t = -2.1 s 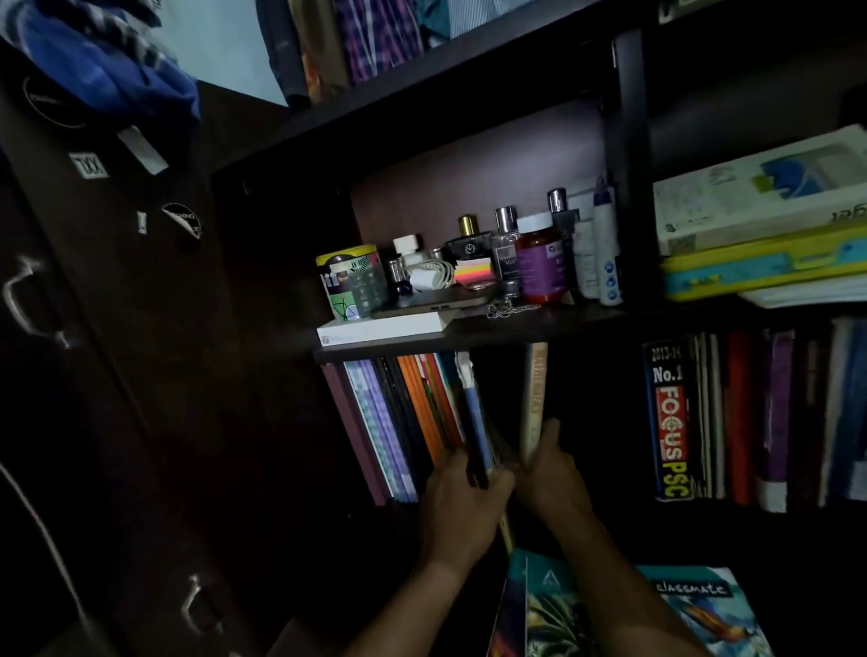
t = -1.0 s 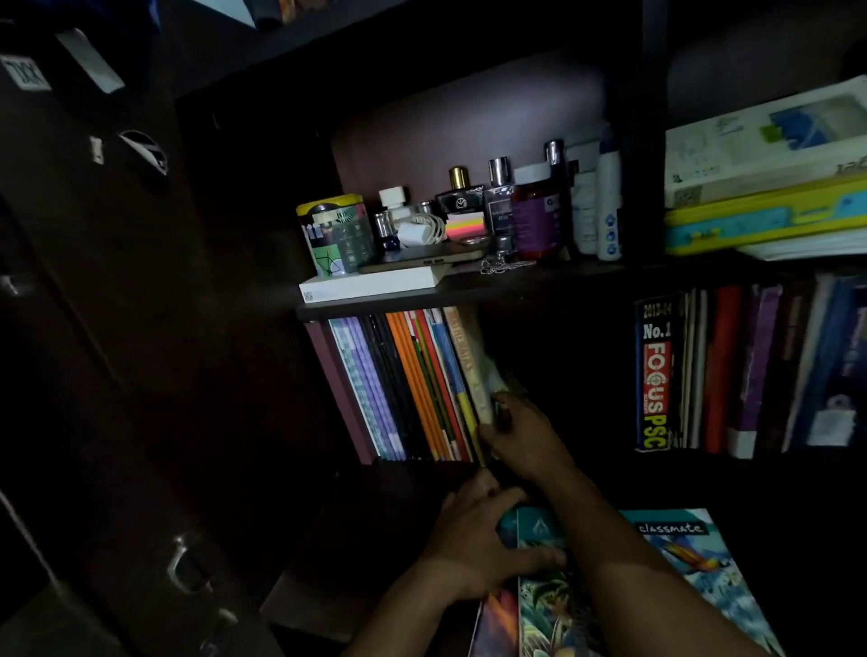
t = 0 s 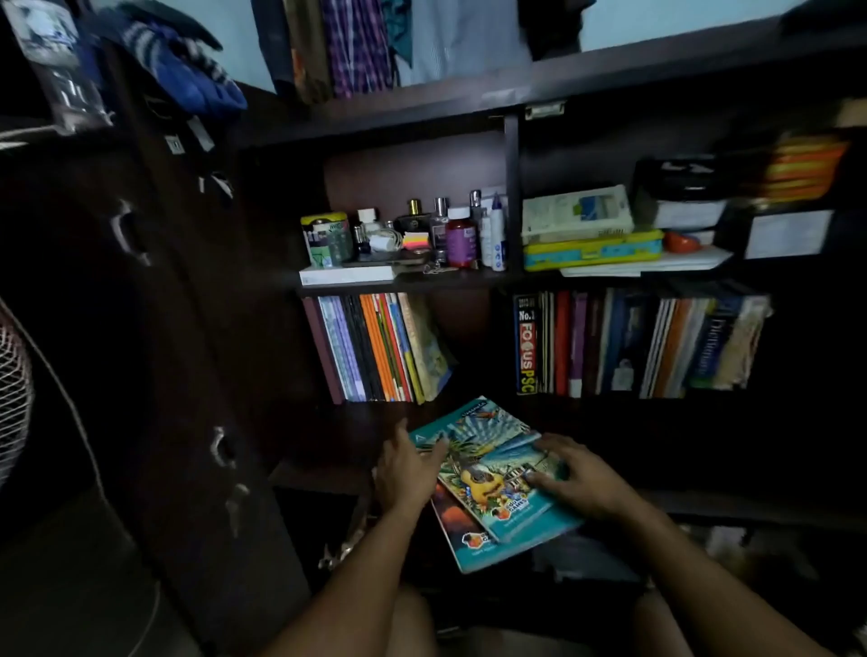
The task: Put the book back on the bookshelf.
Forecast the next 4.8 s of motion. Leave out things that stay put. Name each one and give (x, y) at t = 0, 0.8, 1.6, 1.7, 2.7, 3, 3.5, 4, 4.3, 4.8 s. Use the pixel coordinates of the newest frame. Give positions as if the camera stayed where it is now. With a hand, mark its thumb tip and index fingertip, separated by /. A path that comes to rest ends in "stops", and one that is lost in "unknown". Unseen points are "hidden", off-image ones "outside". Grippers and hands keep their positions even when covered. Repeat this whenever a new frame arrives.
teal notebook with beach cover: (488, 467) (448, 456) (333, 363) (340, 361) (378, 366) (378, 367) (397, 359) (404, 344) (407, 335) (410, 335)
blue and yellow book: (406, 348) (406, 348) (406, 348) (406, 348) (419, 340) (438, 331) (444, 330) (442, 328) (441, 327) (433, 333)
beige-spined textbook: (427, 347) (427, 347) (427, 347) (430, 347) (430, 339) (452, 336) hidden hidden hidden (439, 328)
left hand: (445, 439)/(404, 421) (426, 473)/(411, 451) (346, 397)/(333, 397) (352, 395)/(339, 398) (374, 407)/(346, 403) (376, 407)/(350, 403) (392, 395)/(385, 397) (410, 376)/(405, 384) (402, 363)/(395, 364) (412, 345)/(394, 358)
right hand: (523, 476)/(531, 450) (514, 450)/(514, 425) (451, 420)/(458, 402) (434, 410)/(447, 384) (424, 366)/(442, 339) (439, 370)/(449, 337) (445, 355)/(453, 346) (446, 354)/(451, 345) (443, 355)/(450, 344) (433, 359)/(440, 347)

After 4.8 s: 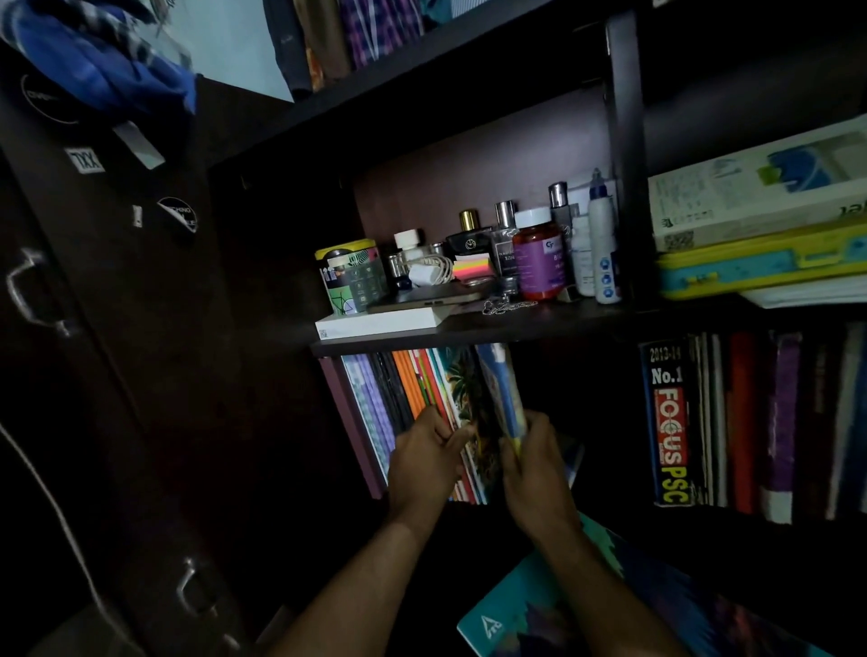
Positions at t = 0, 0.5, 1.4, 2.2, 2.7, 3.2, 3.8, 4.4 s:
teal notebook with mountain cover: (650, 610) (650, 610) outside (469, 517) (384, 493) (401, 491) (457, 451) (456, 423)
blue and yellow book: (503, 404) (466, 415) (488, 435) (477, 424) (470, 417) (527, 402) (547, 404) (501, 416)
beige-spined textbook: (513, 393) (491, 409) (529, 444) (581, 482) (497, 415) (551, 418) (532, 411) (511, 403)
left hand: (472, 421)/(446, 442) (537, 643)/(517, 560) (513, 567)/(491, 558) (458, 579)/(404, 502) (408, 584)/(368, 561) (418, 577)/(407, 566) (486, 518)/(479, 520) (468, 423)/(447, 395)
right hand: (507, 441)/(518, 421) (474, 455)/(503, 420) (585, 529)/(597, 501) (603, 466)/(599, 484) (481, 465)/(516, 410) (525, 457)/(546, 400) (547, 436)/(552, 415) (509, 467)/(517, 424)

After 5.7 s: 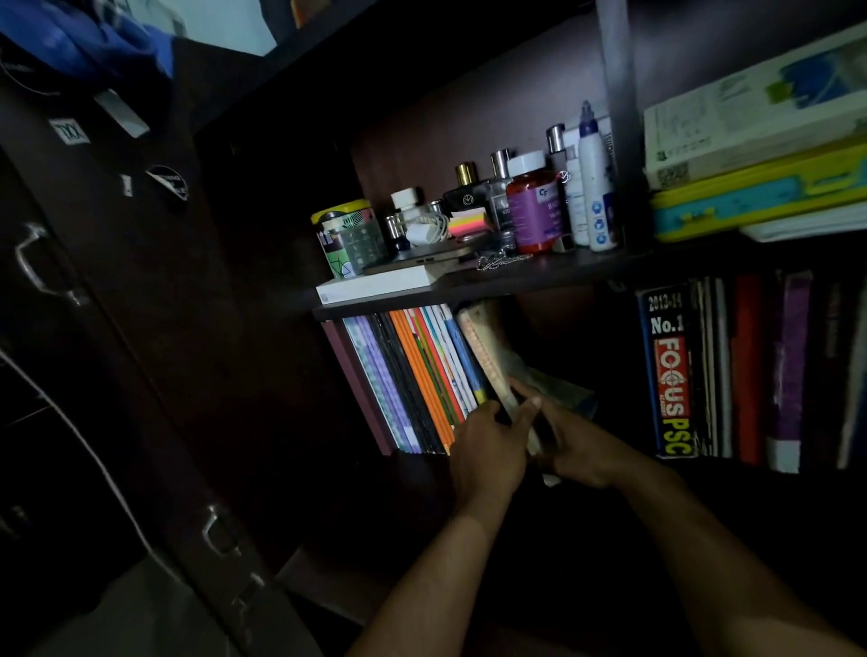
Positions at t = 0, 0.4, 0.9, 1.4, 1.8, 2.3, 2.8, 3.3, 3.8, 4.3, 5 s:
beige-spined textbook: (504, 377) (511, 362) (506, 363) (503, 376) (471, 393) stops
left hand: (534, 393)/(514, 430) (516, 383)/(520, 396) (517, 393)/(506, 378) (504, 474)/(483, 389) (650, 466)/(638, 416) unknown
right hand: (525, 466)/(508, 379) (530, 452)/(528, 368) (534, 445)/(510, 385) (517, 454)/(523, 391) (646, 530)/(628, 454) unknown

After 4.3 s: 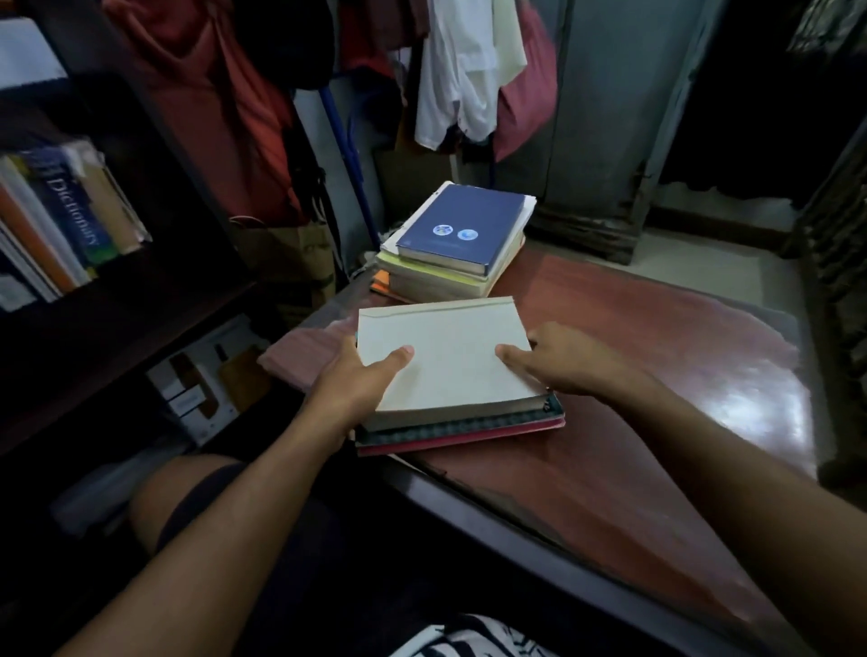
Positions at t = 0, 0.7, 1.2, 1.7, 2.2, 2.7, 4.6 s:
thick white book: (450, 359) (341, 375) outside outside outside outside outside
left hand: (407, 336)/(376, 336) (299, 374)/(261, 355) outside outside outside outside unknown
right hand: (499, 346)/(528, 370) (403, 357)/(410, 370) outside outside outside outside outside

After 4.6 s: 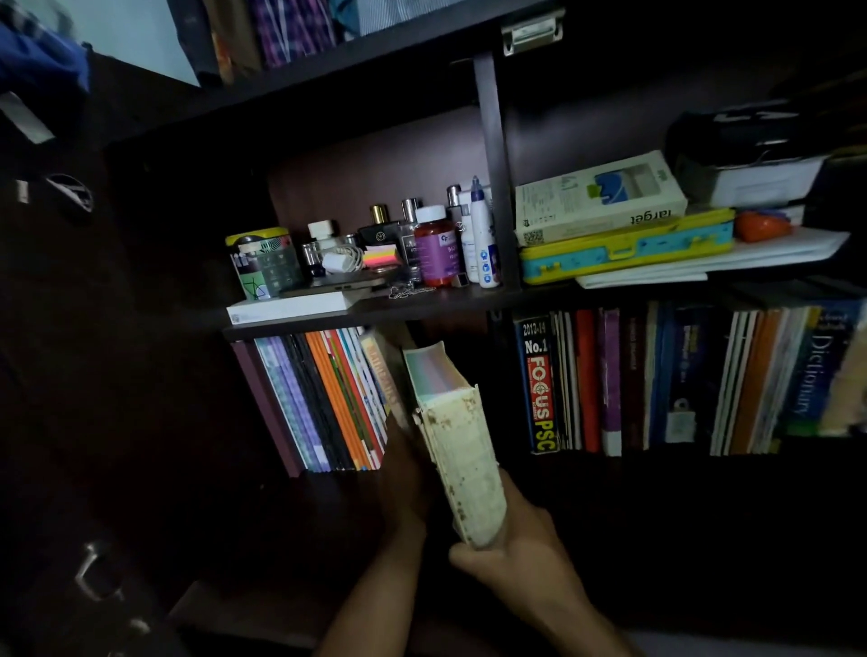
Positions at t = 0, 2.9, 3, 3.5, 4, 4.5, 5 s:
thick white book: (458, 444) (488, 382) stops

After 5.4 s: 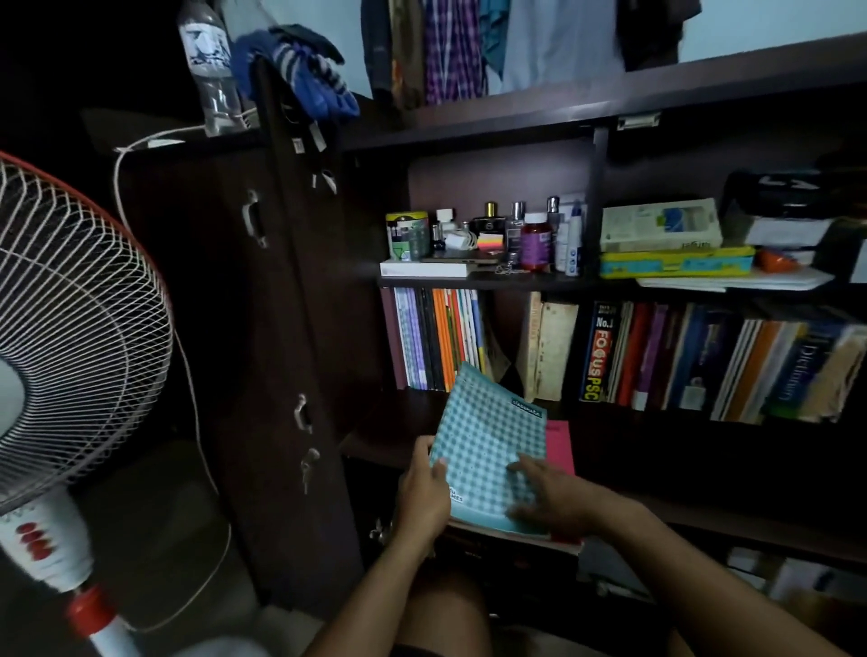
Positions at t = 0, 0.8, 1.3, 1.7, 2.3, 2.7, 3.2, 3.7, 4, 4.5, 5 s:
teal checkered notebook: (490, 450) (375, 352) (383, 351) (387, 349) (389, 351) (391, 349) (391, 348) (397, 350) (390, 353) (404, 343) (417, 331)
left hand: (439, 458)/(444, 448) (379, 387)/(371, 379) (384, 390)/(377, 383) (386, 389)/(381, 384) (389, 391)/(384, 383) (389, 391)/(387, 387) (388, 391)/(385, 385) (393, 390)/(390, 389) (392, 392)/(393, 386) (406, 380)/(406, 371) (413, 362)/(406, 354)
right hand: (506, 510)/(508, 466) (433, 361)/(409, 339) (435, 361)/(406, 334) (438, 371)/(410, 335) (428, 350)/(416, 336) (433, 356)/(425, 339) (425, 346)/(425, 335) (436, 347)/(428, 335) (439, 344)/(438, 339) (435, 390)/(429, 362) (430, 390)/(427, 370)

